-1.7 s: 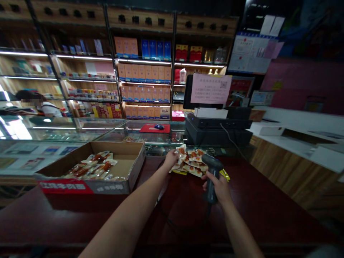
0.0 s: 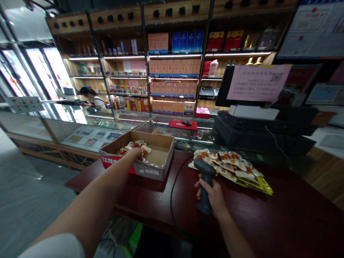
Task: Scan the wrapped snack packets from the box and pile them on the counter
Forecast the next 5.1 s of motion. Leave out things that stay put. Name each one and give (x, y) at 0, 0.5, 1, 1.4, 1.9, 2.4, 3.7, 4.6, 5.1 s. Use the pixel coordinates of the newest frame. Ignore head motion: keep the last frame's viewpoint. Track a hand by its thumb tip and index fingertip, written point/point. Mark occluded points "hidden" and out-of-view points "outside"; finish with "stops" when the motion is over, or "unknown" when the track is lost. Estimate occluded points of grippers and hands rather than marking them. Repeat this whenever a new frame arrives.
gray handheld barcode scanner: (205, 183) (201, 183) (182, 180) (181, 179) (221, 182) (247, 188) (194, 185) (200, 184) (197, 186)
white and orange snack packet: hidden (147, 139) (156, 145) (157, 145) (187, 145) (212, 155) hidden hidden hidden
white and orange snack packet: hidden hidden hidden hidden hidden hidden hidden (181, 159) (181, 167)
right hand: (200, 178)/(200, 177) (194, 179)/(195, 177) (175, 177)/(176, 176) (174, 176)/(175, 177) (215, 176)/(214, 175) (240, 181)/(236, 180) (188, 180)/(189, 179) (193, 181)/(194, 178) (189, 183)/(191, 181)

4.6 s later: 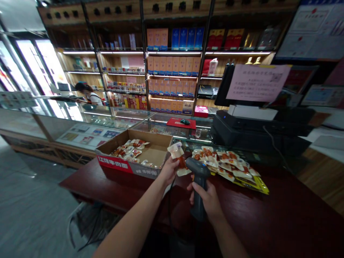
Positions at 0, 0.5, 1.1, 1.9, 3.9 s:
gray handheld barcode scanner: (199, 185) (195, 186) (196, 186) (256, 192) (204, 183)
white and orange snack packet: (180, 159) (179, 167) (180, 167) (213, 152) hidden
left hand: (180, 160)/(179, 154) (180, 168)/(178, 163) (181, 170)/(179, 161) (219, 158)/(215, 154) (153, 150)/(152, 148)
right hand: (192, 181)/(192, 179) (188, 183)/(190, 182) (189, 181)/(190, 184) (249, 185)/(245, 185) (199, 177)/(200, 177)

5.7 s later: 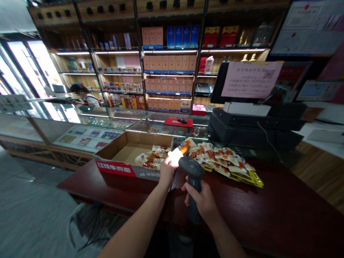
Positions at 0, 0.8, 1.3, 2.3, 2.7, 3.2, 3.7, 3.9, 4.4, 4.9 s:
gray handheld barcode scanner: (193, 184) (252, 188) (244, 187) (192, 181) (181, 173) (175, 170) (176, 170) (179, 170) (229, 176) (265, 186)
white and orange snack packet: (181, 151) (209, 147) (210, 146) (210, 146) (210, 146) (210, 146) (210, 146) (210, 146) hidden hidden
white and orange snack packet: hidden hidden hidden (151, 147) (170, 145) (170, 146) (169, 146) (169, 146) (205, 145) (226, 153)
left hand: (178, 161)/(177, 157) (213, 154)/(213, 153) (208, 154)/(210, 153) (144, 144)/(138, 146) (164, 150)/(157, 152) (162, 150)/(156, 151) (162, 151)/(157, 150) (161, 150)/(157, 150) (196, 148)/(192, 149) (230, 155)/(228, 153)
right hand: (185, 182)/(186, 180) (243, 182)/(241, 182) (236, 182)/(234, 180) (184, 178)/(187, 176) (173, 171)/(175, 169) (168, 167)/(170, 166) (169, 167)/(171, 167) (173, 167)/(175, 166) (223, 169)/(219, 174) (258, 177)/(253, 178)

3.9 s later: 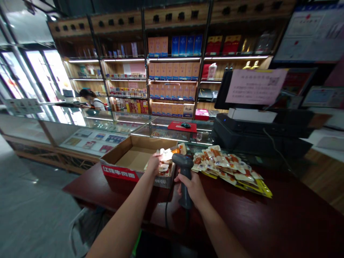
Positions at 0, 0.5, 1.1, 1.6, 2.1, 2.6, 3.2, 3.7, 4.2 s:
gray handheld barcode scanner: (185, 177) (236, 184) (276, 197) (233, 186) (201, 183) (202, 186) (203, 187) (203, 187) (203, 183)
white and orange snack packet: (174, 152) (210, 152) (231, 160) hidden hidden hidden hidden hidden hidden
white and orange snack packet: hidden hidden hidden hidden (158, 158) (165, 144) (175, 155) (172, 154) (171, 152)
left hand: (165, 155)/(162, 155) (201, 154)/(197, 155) (235, 163)/(233, 160) (179, 146)/(177, 147) (158, 153)/(155, 152) (158, 147)/(157, 145) (169, 158)/(169, 152) (165, 151)/(165, 152) (163, 154)/(164, 152)
right hand: (179, 174)/(180, 173) (229, 177)/(225, 182) (267, 187)/(261, 188) (226, 180)/(223, 184) (194, 179)/(195, 177) (195, 181)/(196, 179) (197, 182)/(198, 181) (196, 182)/(197, 180) (195, 179)/(197, 177)

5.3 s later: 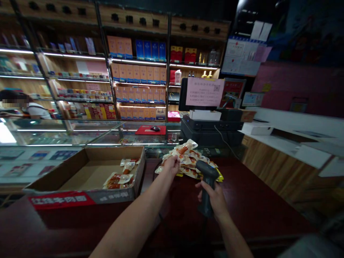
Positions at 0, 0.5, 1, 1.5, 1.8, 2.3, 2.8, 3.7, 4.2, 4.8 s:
gray handheld barcode scanner: (207, 185) (204, 186) (162, 189) (156, 192) (157, 191) (153, 178) (151, 177) (186, 171) (179, 175) (157, 183)
white and orange snack packet: hidden hidden (125, 167) (123, 170) (122, 158) (130, 164) (131, 164) (165, 162) (161, 163) hidden
right hand: (200, 180)/(200, 182) (197, 181)/(197, 182) (155, 186)/(158, 184) (148, 190)/(153, 187) (149, 190)/(153, 187) (144, 178)/(148, 177) (143, 177)/(147, 174) (179, 169)/(180, 171) (172, 171)/(173, 175) (151, 179)/(154, 178)

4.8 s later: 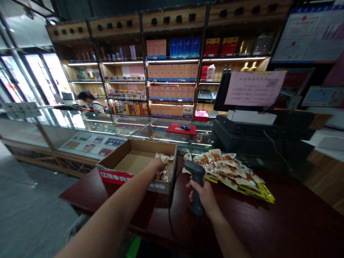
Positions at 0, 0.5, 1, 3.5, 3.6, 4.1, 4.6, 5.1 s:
gray handheld barcode scanner: (197, 184) (197, 181) (194, 179) (204, 190) (202, 188) (189, 184) (187, 186) (205, 189)
white and orange snack packet: (161, 169) (167, 158) (166, 160) (185, 163) (185, 163) hidden hidden hidden
white and orange snack packet: (165, 158) hidden hidden hidden (163, 145) (174, 161) (174, 163) (178, 161)
left hand: (164, 167)/(163, 162) (167, 159)/(163, 157) (165, 160)/(161, 162) unknown
right hand: (191, 179)/(192, 178) (190, 176)/(191, 176) (188, 176)/(190, 175) (197, 183)/(198, 183) (195, 182)/(196, 181) (181, 182)/(183, 180) (180, 182)/(182, 181) (197, 184)/(198, 181)

